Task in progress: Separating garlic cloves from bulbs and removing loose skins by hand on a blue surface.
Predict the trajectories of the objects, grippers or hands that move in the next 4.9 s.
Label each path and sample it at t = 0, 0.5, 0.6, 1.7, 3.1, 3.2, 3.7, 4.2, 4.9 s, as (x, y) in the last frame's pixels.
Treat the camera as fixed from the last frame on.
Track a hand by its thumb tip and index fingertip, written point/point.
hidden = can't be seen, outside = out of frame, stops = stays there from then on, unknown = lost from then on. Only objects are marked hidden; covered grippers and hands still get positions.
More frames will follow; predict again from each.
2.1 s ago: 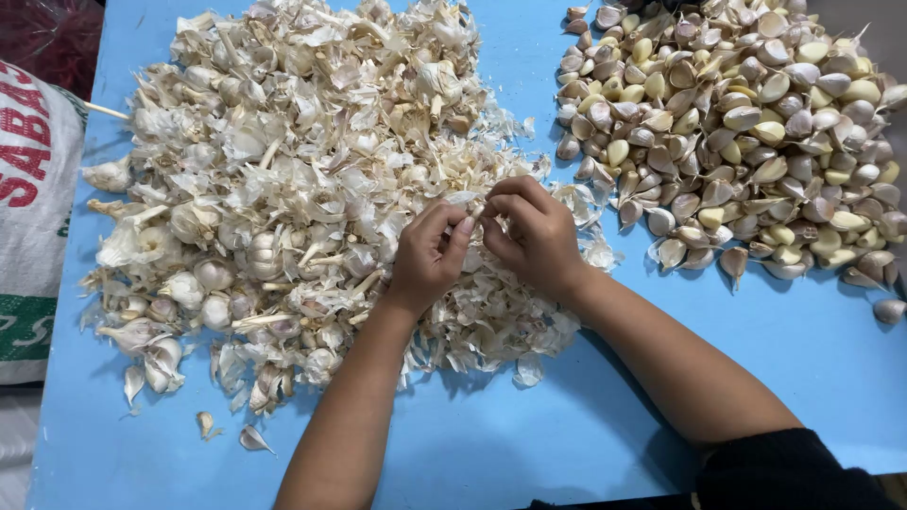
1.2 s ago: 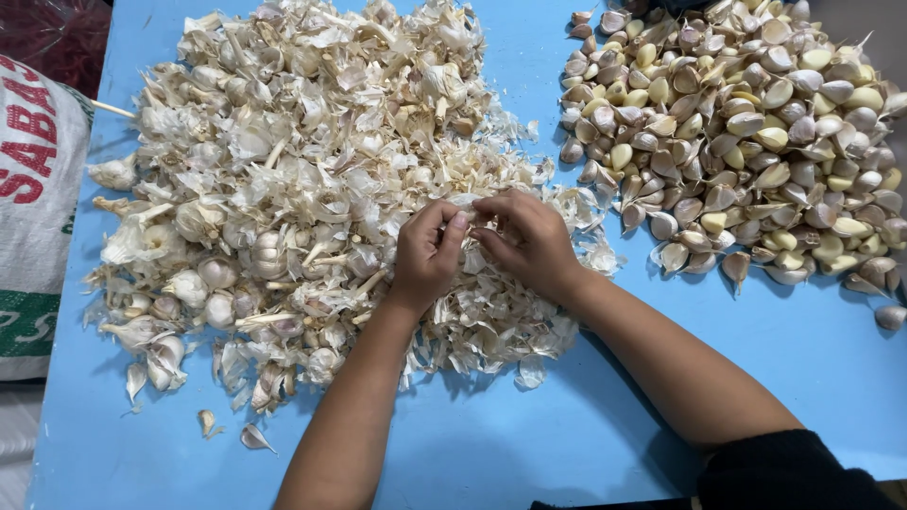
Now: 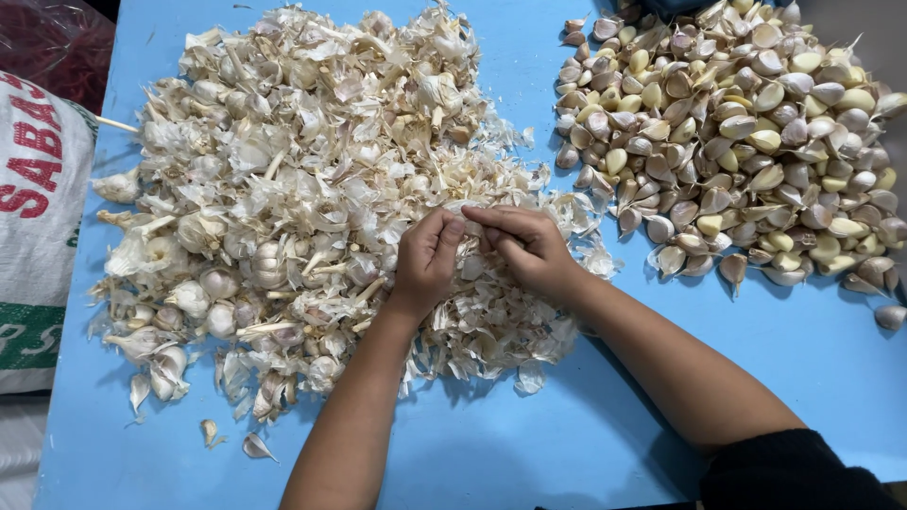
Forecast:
left hand: (457, 220)/(462, 242) (457, 221)/(459, 242) (457, 220)/(459, 242) (465, 222)/(468, 241) (468, 225)/(466, 233) (473, 228)/(469, 234) (476, 234)/(474, 238) (473, 232)/(475, 235) (455, 229)/(459, 223)
right hand: (489, 229)/(467, 215) (475, 235)/(469, 233) (479, 231)/(471, 233) (477, 232)/(473, 216) (482, 222)/(489, 213) (478, 223)/(482, 199) (479, 222)/(480, 228) (478, 221)/(478, 219) (818, 51)/(824, 49)

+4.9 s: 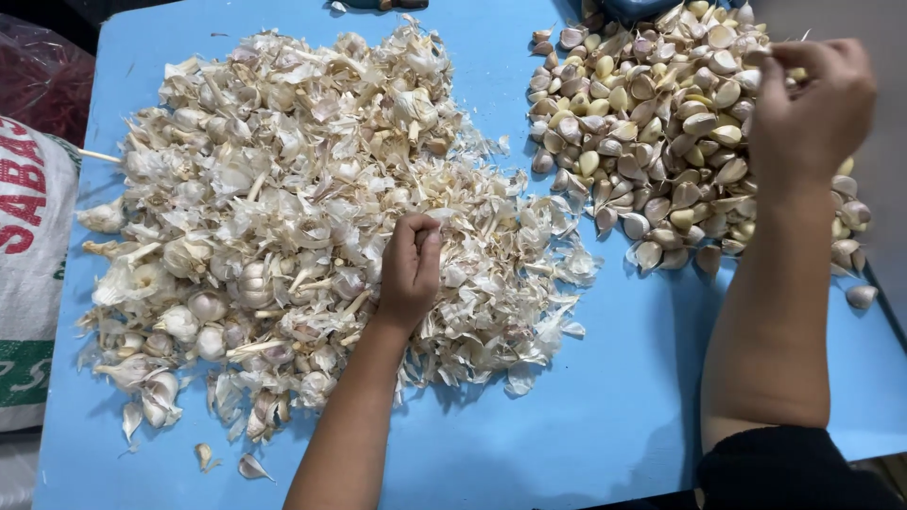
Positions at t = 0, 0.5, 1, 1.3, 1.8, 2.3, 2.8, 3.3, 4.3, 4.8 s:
left hand: (436, 237)/(439, 231) (447, 234)/(446, 224) (452, 240)/(439, 233) (458, 244)/(444, 234) (459, 232)/(449, 231) (458, 235)/(454, 246) (451, 230)/(454, 251) (450, 229)/(451, 247) (450, 228)/(448, 228) (450, 229)/(451, 234)
right hand: (766, 50)/(772, 48) (603, 117)/(595, 109) (455, 240)/(444, 221) (461, 237)/(451, 224) (464, 228)/(459, 216) (471, 228)/(454, 220) (471, 219)/(461, 234) (470, 222)/(458, 223) (463, 230)/(456, 223) (463, 230)/(452, 222)

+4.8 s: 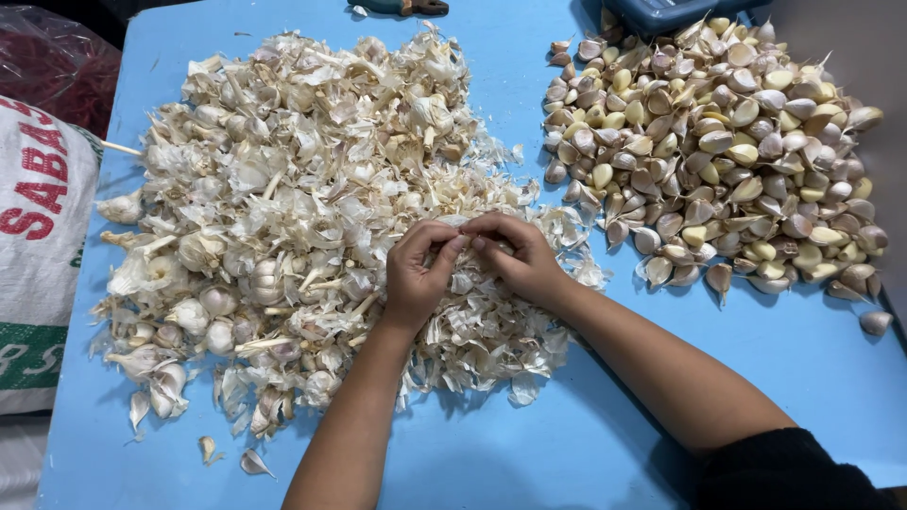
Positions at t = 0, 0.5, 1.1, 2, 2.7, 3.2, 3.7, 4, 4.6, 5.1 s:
small garlic bulb: hidden hidden hidden hidden hidden (510, 242) (490, 230) (488, 253) stops
left hand: (461, 237)/(461, 241) (463, 241)/(465, 245) (462, 246)/(466, 245) (450, 257)/(449, 245) (453, 283)/(452, 277) (520, 260)/(499, 229) (488, 240)/(475, 228) (491, 257)/(473, 261) (486, 259)/(473, 264) (482, 255)/(479, 263)
right hand: (474, 237)/(463, 229) (466, 245)/(455, 222) (467, 242)/(462, 232) (721, 125)/(719, 130) (732, 197)/(742, 157) (511, 234)/(491, 189) (505, 229)/(486, 208) (500, 254)/(478, 231) (493, 259)/(472, 242) (501, 251)/(484, 239)

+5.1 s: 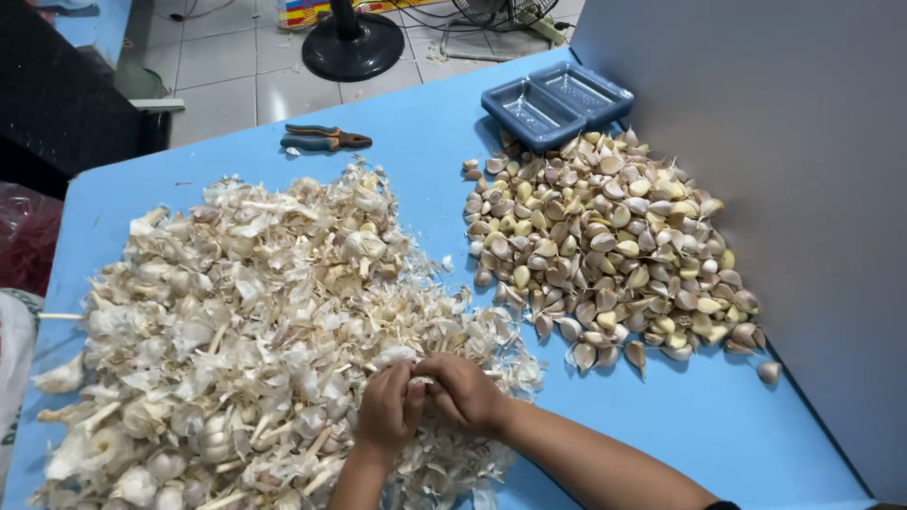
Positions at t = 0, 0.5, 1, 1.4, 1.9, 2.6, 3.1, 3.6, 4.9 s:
small garlic bulb: (422, 381) (415, 373) (426, 360) (427, 362) (431, 365) (416, 359) (419, 358) stops
left hand: (419, 384)/(420, 386) (398, 371)/(411, 374) (409, 364)/(411, 353) (416, 364)/(414, 360) (419, 367)/(419, 360) (414, 367)/(401, 354) (429, 371)/(415, 346) (419, 366)/(413, 360) (423, 371)/(420, 371)
right hand: (432, 385)/(416, 375) (444, 369)/(419, 355) (454, 356)/(433, 343) (425, 369)/(423, 343) (422, 372)/(414, 348) (438, 351)/(422, 336) (427, 359)/(428, 346) (423, 363)/(423, 351) (432, 349)/(431, 356)

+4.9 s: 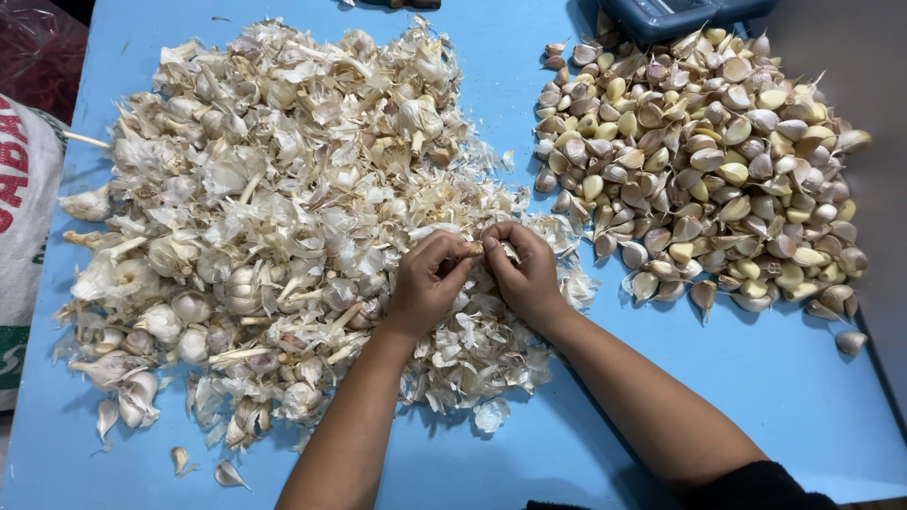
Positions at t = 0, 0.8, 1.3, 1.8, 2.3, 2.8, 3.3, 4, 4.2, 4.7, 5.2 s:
small garlic bulb: (476, 248) (471, 244) (473, 241) (456, 234) (467, 241) (469, 245) (469, 243) (464, 238) (468, 241) stops
left hand: (473, 257)/(470, 255) (472, 253)/(464, 249) (470, 249)/(465, 244) (448, 238)/(445, 229) (463, 247)/(453, 232) (475, 254)/(465, 237) (472, 250)/(463, 234) (460, 244)/(454, 229) (468, 249)/(462, 233) (463, 243)/(460, 228) (474, 256)/(464, 240)
right hand: (487, 236)/(483, 244) (479, 243)/(477, 236) (490, 232)/(486, 237) (482, 238)/(472, 230) (477, 246)/(471, 240) (479, 242)/(481, 242) (486, 242)/(488, 251) (473, 250)/(482, 245) (477, 244)/(477, 238) (484, 244)/(486, 237) (480, 245)/(475, 227)

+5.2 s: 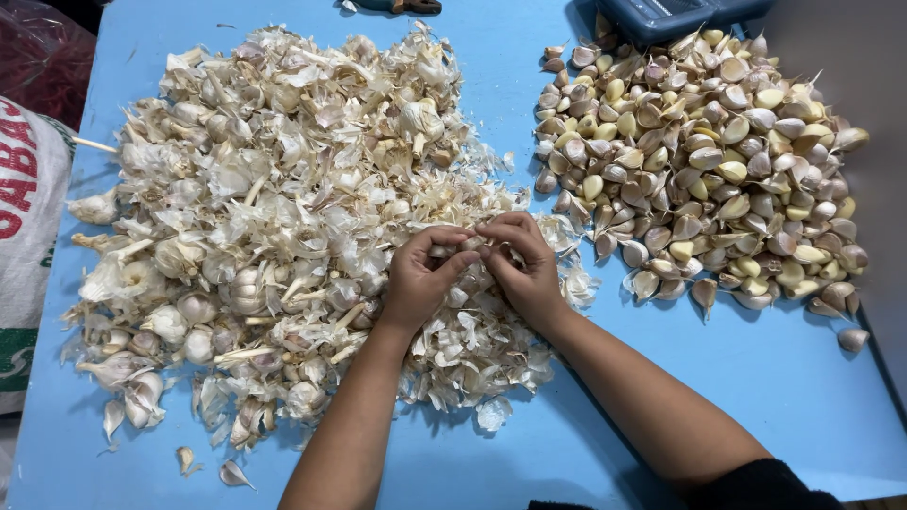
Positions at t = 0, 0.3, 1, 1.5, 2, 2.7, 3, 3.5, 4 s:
small garlic bulb: (475, 244) (472, 246) (473, 241) (471, 242) (472, 243) (698, 145) hidden hidden hidden
loose garlic skins: (570, 266) (570, 266) (570, 266) (570, 266) (570, 266) (570, 266) (570, 266) (505, 280) (502, 239)
left hand: (475, 256)/(465, 240) (477, 257)/(469, 240) (481, 258)/(473, 244) (471, 251)/(463, 234) (478, 256)/(466, 235) (424, 228)/(435, 211) (420, 238)/(425, 216) (433, 250)/(439, 244) (475, 294)/(486, 285)
right hand: (481, 245)/(476, 227) (482, 245)/(475, 237) (483, 242)/(481, 222) (489, 234)/(487, 232) (485, 235)/(481, 222) (707, 141)/(710, 155) (866, 112)/(881, 82) (522, 269)/(498, 230) (529, 231)/(503, 213)

